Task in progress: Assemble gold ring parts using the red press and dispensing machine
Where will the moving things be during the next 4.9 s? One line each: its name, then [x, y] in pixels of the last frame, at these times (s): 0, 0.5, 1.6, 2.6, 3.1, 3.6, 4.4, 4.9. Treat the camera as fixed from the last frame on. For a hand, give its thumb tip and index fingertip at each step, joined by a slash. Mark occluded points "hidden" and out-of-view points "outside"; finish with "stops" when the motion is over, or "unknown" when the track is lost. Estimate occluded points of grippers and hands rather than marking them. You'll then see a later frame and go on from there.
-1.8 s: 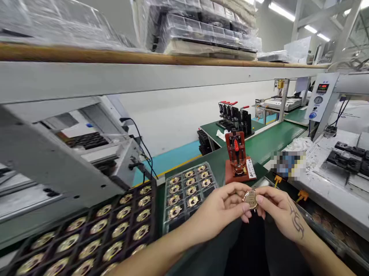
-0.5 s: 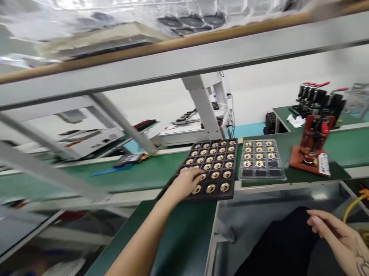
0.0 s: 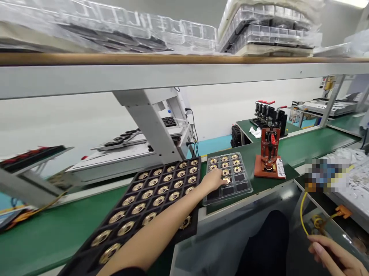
gold ring case: [226, 181] [234, 173] hidden outside outside stops
left hand: [227, 183]/[223, 177] [235, 175]/[234, 175] outside outside outside outside outside outside

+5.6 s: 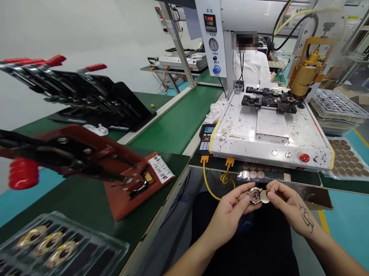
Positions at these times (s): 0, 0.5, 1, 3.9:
gold ring case: [255, 195] [256, 199] [257, 198] [132, 189]
gold ring case: [138, 187] [138, 187] [138, 187] outside
round bronze disc: [265, 196] [257, 200] [257, 200] hidden
left hand: [252, 196]/[257, 184] [254, 201]/[258, 186] [258, 203]/[259, 188] outside
right hand: [268, 193]/[272, 201] [260, 196]/[264, 204] [262, 197]/[264, 205] [139, 195]/[125, 193]

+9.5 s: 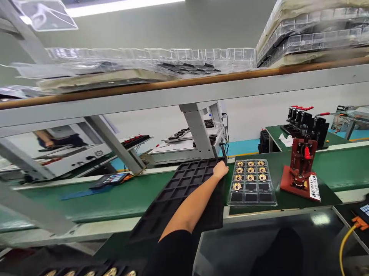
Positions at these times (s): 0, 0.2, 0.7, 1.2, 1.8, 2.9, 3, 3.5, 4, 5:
gold ring case: [237, 186] [237, 186] [236, 187] [291, 200] outside hidden hidden hidden hidden hidden
left hand: [228, 167]/[225, 164] [229, 166]/[226, 164] [236, 190]/[232, 188] [289, 196]/[294, 202] outside unknown

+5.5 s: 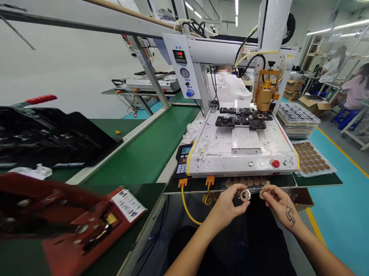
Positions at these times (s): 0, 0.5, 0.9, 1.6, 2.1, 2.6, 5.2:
gold ring case: [245, 195] [235, 209] [235, 215] [236, 217] [236, 214] [223, 215] [91, 244]
round bronze disc: [263, 194] [252, 206] [245, 212] [239, 217] [237, 214] [224, 214] hidden
left hand: [248, 203]/[248, 192] [235, 207]/[238, 200] [234, 215]/[239, 202] [235, 218]/[240, 204] [235, 223]/[236, 201] [224, 219]/[227, 218] unknown
right hand: [264, 192]/[261, 191] [252, 202]/[255, 207] [246, 207]/[252, 215] [242, 210]/[246, 218] [240, 215]/[237, 212] [224, 218]/[226, 210] unknown

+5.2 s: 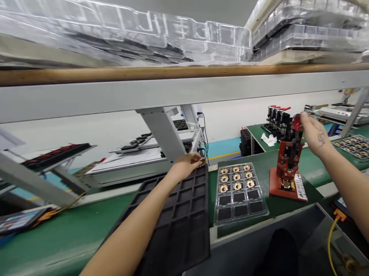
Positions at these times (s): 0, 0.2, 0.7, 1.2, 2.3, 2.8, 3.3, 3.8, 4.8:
gold ring case: [201, 161] [199, 165] [205, 170] [205, 170] hidden hidden hidden hidden hidden
gold ring case: [250, 183] [250, 183] [250, 183] [250, 183] outside hidden hidden outside hidden
black compartment tray: [167, 222] [167, 222] [154, 228] [163, 225] hidden hidden hidden hidden hidden
red-handled press lever: [298, 120] [302, 149] [299, 155] stops
left hand: [206, 161]/[201, 160] [201, 165]/[199, 168] [211, 188]/[198, 179] [216, 180]/[211, 172] outside unknown
right hand: [305, 116]/[295, 125] [307, 147]/[296, 147] [311, 201]/[301, 188] [337, 246]/[326, 232] outside unknown

